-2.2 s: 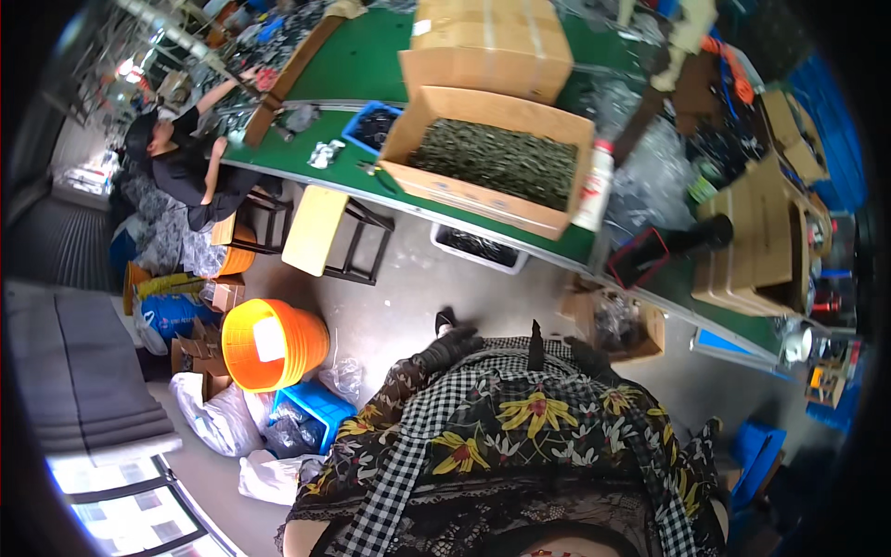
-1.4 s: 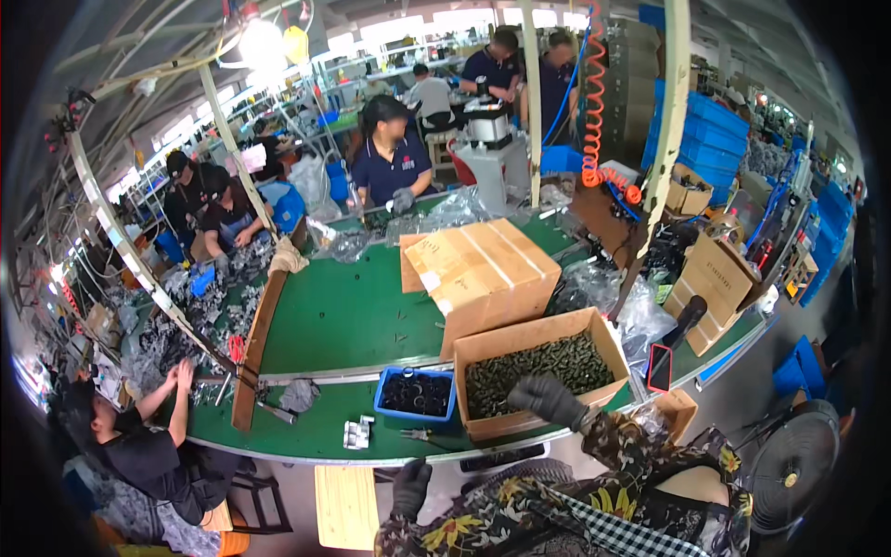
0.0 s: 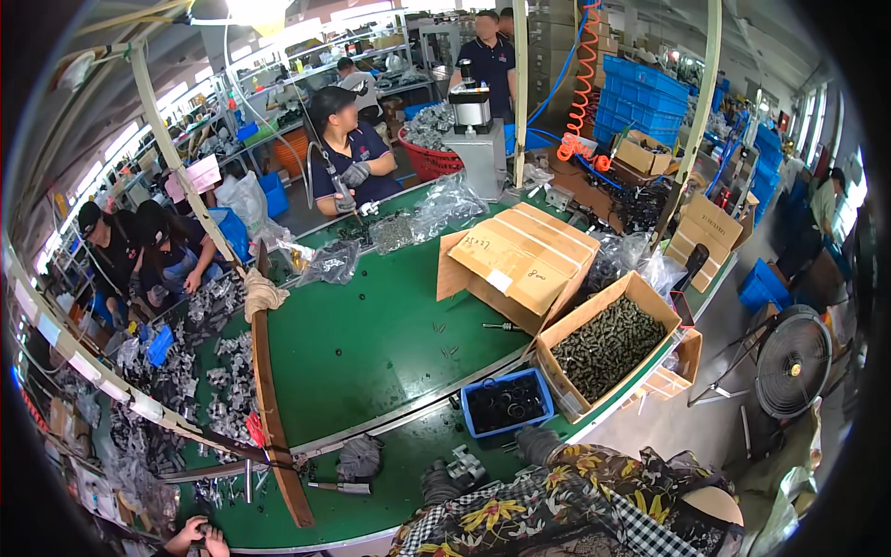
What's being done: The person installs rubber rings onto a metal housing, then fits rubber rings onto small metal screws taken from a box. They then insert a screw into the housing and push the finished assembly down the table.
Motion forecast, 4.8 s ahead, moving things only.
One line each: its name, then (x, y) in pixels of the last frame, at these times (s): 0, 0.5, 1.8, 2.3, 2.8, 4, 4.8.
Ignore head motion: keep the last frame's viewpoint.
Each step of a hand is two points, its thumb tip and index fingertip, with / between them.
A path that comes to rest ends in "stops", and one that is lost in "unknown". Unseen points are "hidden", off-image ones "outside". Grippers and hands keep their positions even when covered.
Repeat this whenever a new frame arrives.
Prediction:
silver metal housing: (465, 465) (465, 465) (480, 447) (486, 444) (472, 443) (459, 428) (488, 379)
left hand: (476, 474)/(447, 464) (488, 468)/(468, 459) (459, 451)/(449, 446) (465, 427)/(493, 429) (442, 429)/(470, 425) (426, 403)/(474, 402) (456, 367)/(483, 356)
right hand: (517, 455)/(521, 441) (521, 453)/(519, 444) (490, 448)/(492, 441) (499, 442)/(497, 437) (490, 373)/(486, 366) (518, 396)/(515, 388) (517, 399)/(518, 390)

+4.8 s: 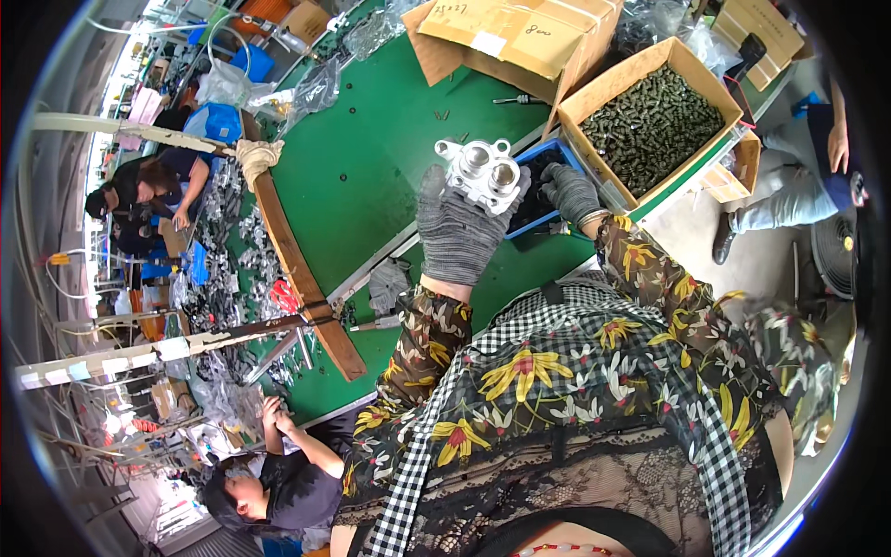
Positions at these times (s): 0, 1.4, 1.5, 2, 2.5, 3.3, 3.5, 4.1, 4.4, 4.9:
silver metal housing: (482, 174) (454, 184) (449, 183) (439, 188) (431, 206) (428, 226) (444, 216) (499, 207) (530, 195) (525, 215)
left hand: (433, 166)/(476, 143) (465, 184)/(464, 168) (469, 191)/(458, 172) (448, 184)/(438, 180) (444, 202)/(438, 194) (438, 232)/(428, 222) (452, 226)/(447, 216) (506, 204)/(487, 179) (541, 198)/(530, 164) (548, 227)/(512, 182)
right hand: (550, 189)/(550, 178) (473, 193)/(478, 176) (469, 197)/(474, 178) (459, 210)/(460, 189) (446, 218)/(444, 206) (437, 233)/(440, 213) (457, 223)/(463, 204) (515, 194)/(519, 180) (544, 191)/(546, 166) (529, 217)/(532, 196)

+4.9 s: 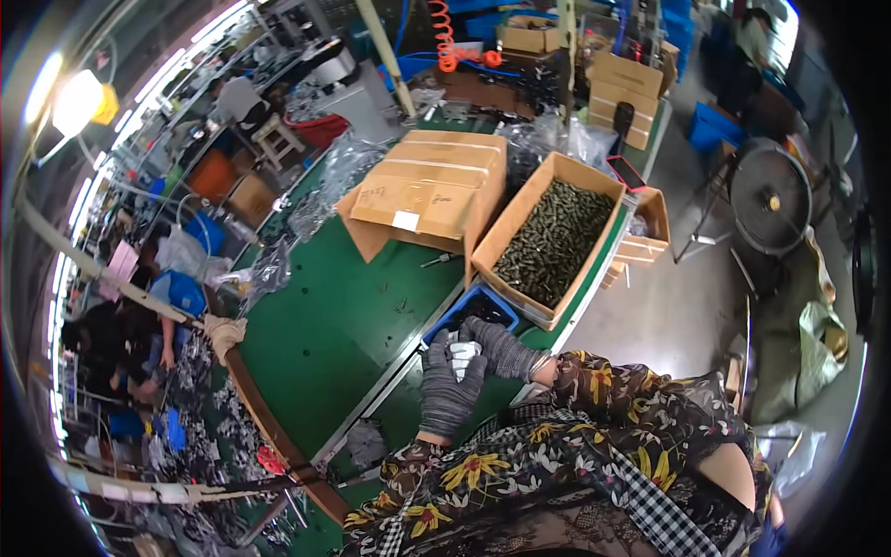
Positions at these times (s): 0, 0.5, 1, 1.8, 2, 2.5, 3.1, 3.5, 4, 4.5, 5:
silver metal housing: (462, 358) (444, 368) (452, 379) (478, 337) (509, 318) (531, 318) (503, 335) (496, 348) (490, 355) (482, 362) (482, 372)
left hand: (481, 362)/(444, 335) (463, 372)/(421, 350) (469, 385)/(455, 374) (492, 334)/(482, 323) (516, 321)/(507, 309) (540, 322)/(534, 309) (524, 348)/(501, 326) (520, 360)/(493, 340) (513, 366)/(485, 347) (507, 374)/(479, 355) (504, 383)/(476, 363)
right hand: (467, 359)/(465, 341) (450, 372)/(445, 352) (461, 378)/(456, 361) (488, 335)/(490, 322) (525, 321)/(525, 305) (548, 313)/(549, 306) (517, 339)/(516, 323) (513, 350)/(512, 334) (506, 355)/(504, 340) (496, 365)/(495, 348) (496, 369)/(494, 356)

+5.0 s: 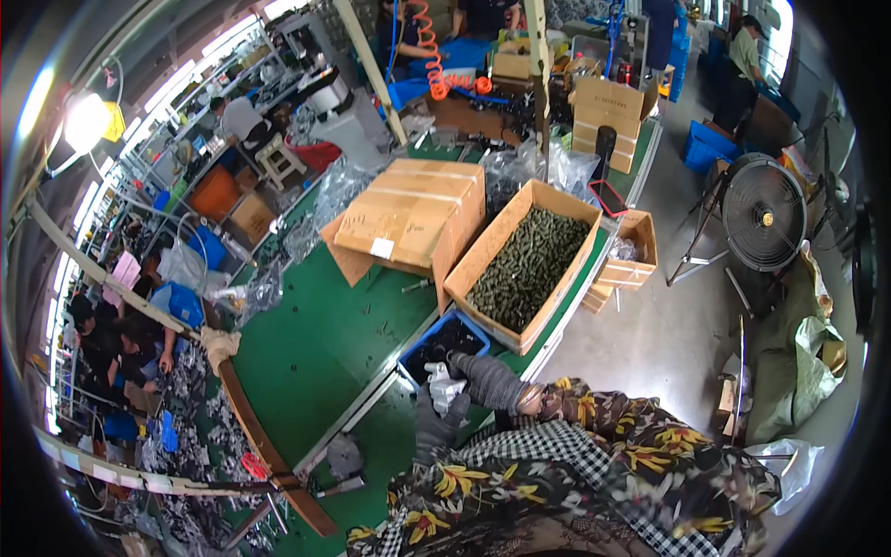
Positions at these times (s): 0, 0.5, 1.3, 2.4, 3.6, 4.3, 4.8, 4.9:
silver metal housing: (444, 387) (413, 410) (382, 427) (389, 450) (378, 453) (383, 435) (384, 424) (386, 425)
left hand: (463, 398)/(441, 378) (414, 413)/(409, 403) (402, 430)/(387, 414) (384, 443)/(385, 436) (370, 448)/(369, 439) (367, 439)/(367, 428) (371, 424)/(371, 412) (372, 425)/(371, 412)
right hand: (458, 385)/(456, 372) (485, 355)/(486, 350) (529, 296)/(526, 291) (515, 300)/(505, 293) (512, 302)/(508, 296) (508, 284)/(504, 278) (494, 286)/(487, 276) (490, 284)/(484, 273)

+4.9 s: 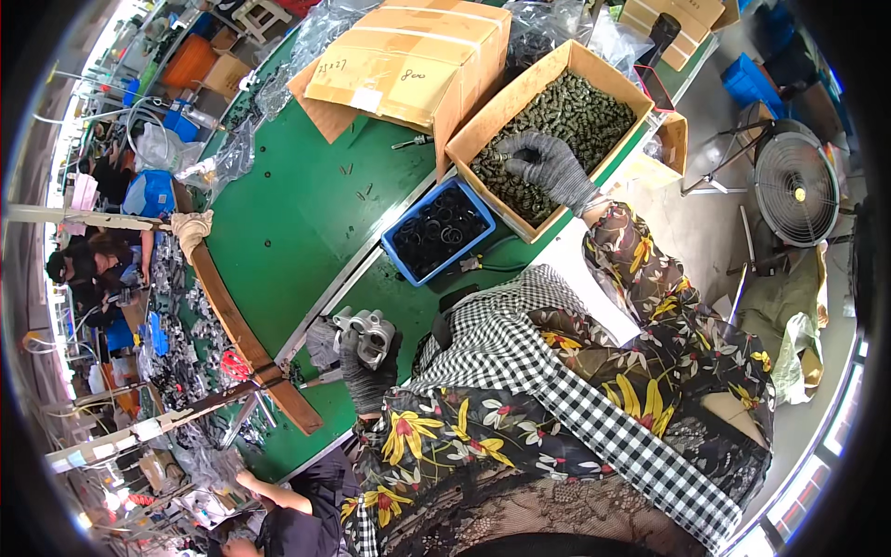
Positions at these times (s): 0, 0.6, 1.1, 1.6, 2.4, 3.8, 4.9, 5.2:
silver metal housing: (366, 336) (371, 341) (387, 334) (392, 322) stops
left hand: (350, 334)/(350, 312) (367, 337)/(363, 322) (381, 325)/(386, 325) (399, 318)/(395, 323) (393, 342)/(378, 348) (506, 184)/(505, 176) (507, 195)/(502, 184) (510, 187)/(509, 185)
right hand: (509, 166)/(502, 149) (549, 137)/(538, 129) (571, 159)/(568, 147) (565, 164)/(566, 154) (494, 168)/(487, 161) (537, 172)/(523, 163) (534, 168)/(529, 161) (540, 172)/(534, 163)

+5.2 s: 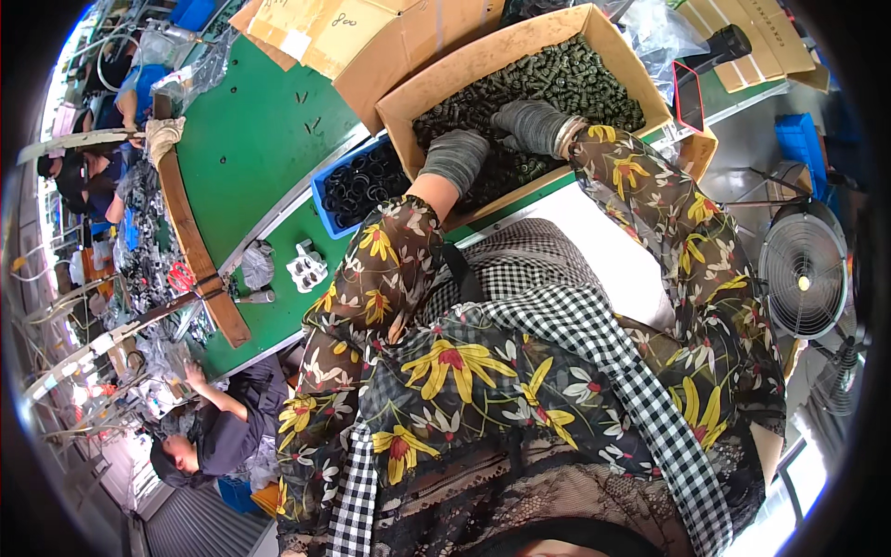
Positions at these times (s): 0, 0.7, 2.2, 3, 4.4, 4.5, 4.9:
left hand: (468, 149)/(471, 145) (468, 152)/(473, 147) (467, 143)/(457, 136) (475, 145)/(468, 134) (437, 132)/(441, 123) (444, 129)/(447, 123) (449, 149)/(452, 146)
right hand: (507, 142)/(504, 129) (502, 139)/(507, 127) (512, 145)/(500, 130) (491, 158)/(488, 144) (549, 123)/(561, 120) (549, 124)/(561, 122) (559, 110)/(570, 108)

